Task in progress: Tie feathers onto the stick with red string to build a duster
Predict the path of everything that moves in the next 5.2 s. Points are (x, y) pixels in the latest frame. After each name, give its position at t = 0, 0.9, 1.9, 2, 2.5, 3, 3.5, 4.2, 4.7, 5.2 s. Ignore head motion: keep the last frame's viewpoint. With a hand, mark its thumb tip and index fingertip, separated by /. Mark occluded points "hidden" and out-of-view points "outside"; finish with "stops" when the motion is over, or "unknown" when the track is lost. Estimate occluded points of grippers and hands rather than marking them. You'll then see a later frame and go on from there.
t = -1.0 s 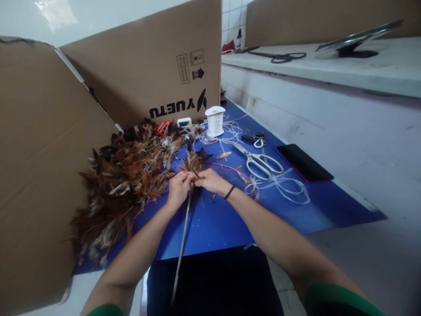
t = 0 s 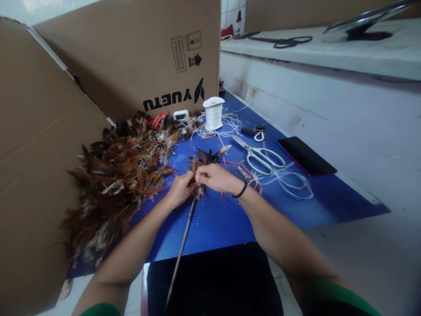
red string: (232, 163) (224, 198) (219, 205) (217, 205) (215, 204) (216, 201) stops
right hand: (201, 179)/(198, 184) (202, 181)/(200, 184) (201, 173)/(194, 173) (201, 177)/(196, 176) (201, 179)/(197, 176) (203, 180)/(198, 175) (205, 176)/(196, 176) (207, 172)/(197, 172) (200, 175)/(196, 176) (202, 175)/(198, 177)

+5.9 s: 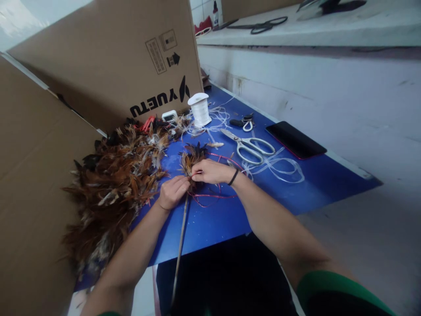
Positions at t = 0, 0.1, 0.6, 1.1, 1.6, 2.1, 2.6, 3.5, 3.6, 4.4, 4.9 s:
red string: (212, 196) (212, 196) (211, 196) (211, 196) (212, 196) (212, 196) (212, 196) (207, 189) stops
left hand: (187, 187)/(191, 184) (187, 187)/(191, 185) (187, 187)/(192, 184) (188, 187)/(192, 185) (188, 188)/(192, 186) (188, 188)/(192, 186) (188, 188)/(191, 186) (182, 178)/(183, 176) (182, 179)/(181, 175) (179, 179)/(184, 178) (181, 179)/(180, 181)
right hand: (195, 178)/(196, 182) (195, 177)/(197, 182) (195, 175)/(186, 171) (199, 176)/(193, 175) (201, 173)/(193, 172) (199, 173)/(197, 174) (200, 174)/(196, 175) (188, 163)/(193, 166) (189, 163)/(195, 167) (187, 167)/(194, 169) (186, 171)/(193, 172)

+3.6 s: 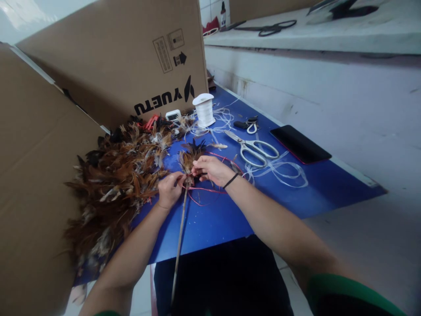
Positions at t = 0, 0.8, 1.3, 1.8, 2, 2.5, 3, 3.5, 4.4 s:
red string: (209, 190) (206, 189) (207, 189) (207, 190) (206, 191) (207, 188) (213, 156) (193, 173) (217, 157)
left hand: (184, 178)/(184, 175) (181, 179)/(186, 177) (184, 179)/(183, 181) (186, 176)/(184, 179) (185, 176)/(184, 180) (187, 179)/(185, 180) (188, 181)/(190, 180) (188, 180)/(190, 181) (185, 177)/(182, 178)
right hand: (193, 163)/(198, 167) (190, 167)/(197, 169) (189, 170)/(196, 172) (189, 172)/(195, 174) (190, 173)/(195, 175) (190, 169)/(195, 172) (186, 172)/(194, 173) (196, 168)/(195, 169) (199, 181)/(198, 184)

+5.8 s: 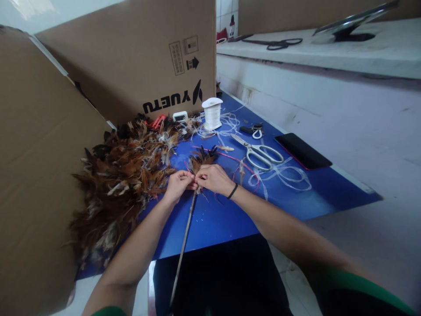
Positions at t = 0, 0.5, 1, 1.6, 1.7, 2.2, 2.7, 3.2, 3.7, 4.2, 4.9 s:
left hand: (197, 176)/(192, 177) (197, 177)/(193, 177) (198, 185)/(197, 179) (197, 183)/(198, 177) (196, 183)/(198, 177) (195, 182)/(197, 178) (194, 181)/(197, 177) (193, 178)/(197, 176) (193, 179)/(195, 179) (196, 186)/(195, 183) (192, 183)/(194, 183)

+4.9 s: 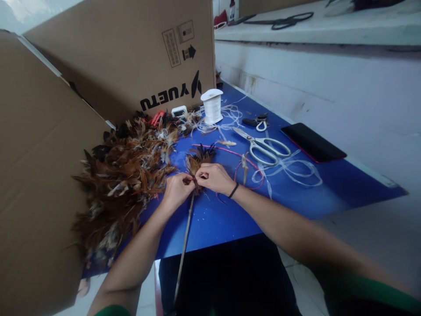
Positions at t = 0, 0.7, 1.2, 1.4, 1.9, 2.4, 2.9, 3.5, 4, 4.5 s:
stick with brown feather tuft: (196, 186) (195, 184) (194, 183) (195, 183) (195, 183) (194, 185) (194, 187) (192, 182) (181, 168) (177, 166)
red string: (239, 154) (239, 154) (239, 155) (239, 155) (239, 155) (239, 156) (238, 156) (239, 155) (232, 151) (231, 149)
left hand: (192, 182)/(194, 181) (189, 183)/(191, 186) (189, 184)/(189, 186) (188, 185)/(189, 186) (189, 188)/(189, 189) (188, 188)/(188, 190) (187, 191)/(186, 194) (197, 187)/(187, 187) (185, 171)/(182, 175) (181, 167)/(179, 175)
right hand: (200, 178)/(198, 180) (200, 179)/(197, 181) (201, 179)/(197, 182) (202, 178)/(198, 182) (202, 179)/(199, 181) (203, 179)/(200, 181) (202, 183)/(201, 186) (201, 183)/(199, 186) (195, 178)/(192, 180) (193, 180)/(189, 183)

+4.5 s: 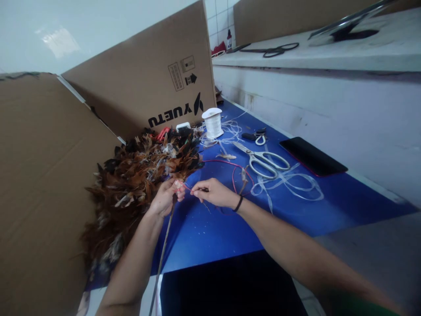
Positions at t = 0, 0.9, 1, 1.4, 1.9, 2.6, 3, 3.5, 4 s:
stick with brown feather tuft: (179, 179) (188, 180) (184, 179) (172, 170) (171, 164) (170, 165) (161, 162) (154, 151) (158, 146)
red string: (230, 163) (235, 165) (235, 165) (221, 167) (227, 166) (216, 163) (207, 162) (189, 173) (199, 179)
left hand: (182, 180)/(181, 187) (184, 179)/(198, 189) (182, 179)/(193, 186) (172, 172)/(175, 173) (174, 167)/(174, 170) (175, 168)/(173, 170) (166, 163)/(163, 167) (161, 152)/(149, 151) (163, 150)/(155, 151)
right hand: (195, 193)/(191, 196) (196, 178)/(196, 180) (196, 178)/(193, 180) (194, 186)/(191, 188) (196, 185)/(194, 189) (197, 192)/(196, 197) (198, 192)/(195, 194) (196, 186)/(199, 196) (265, 160)/(262, 156)

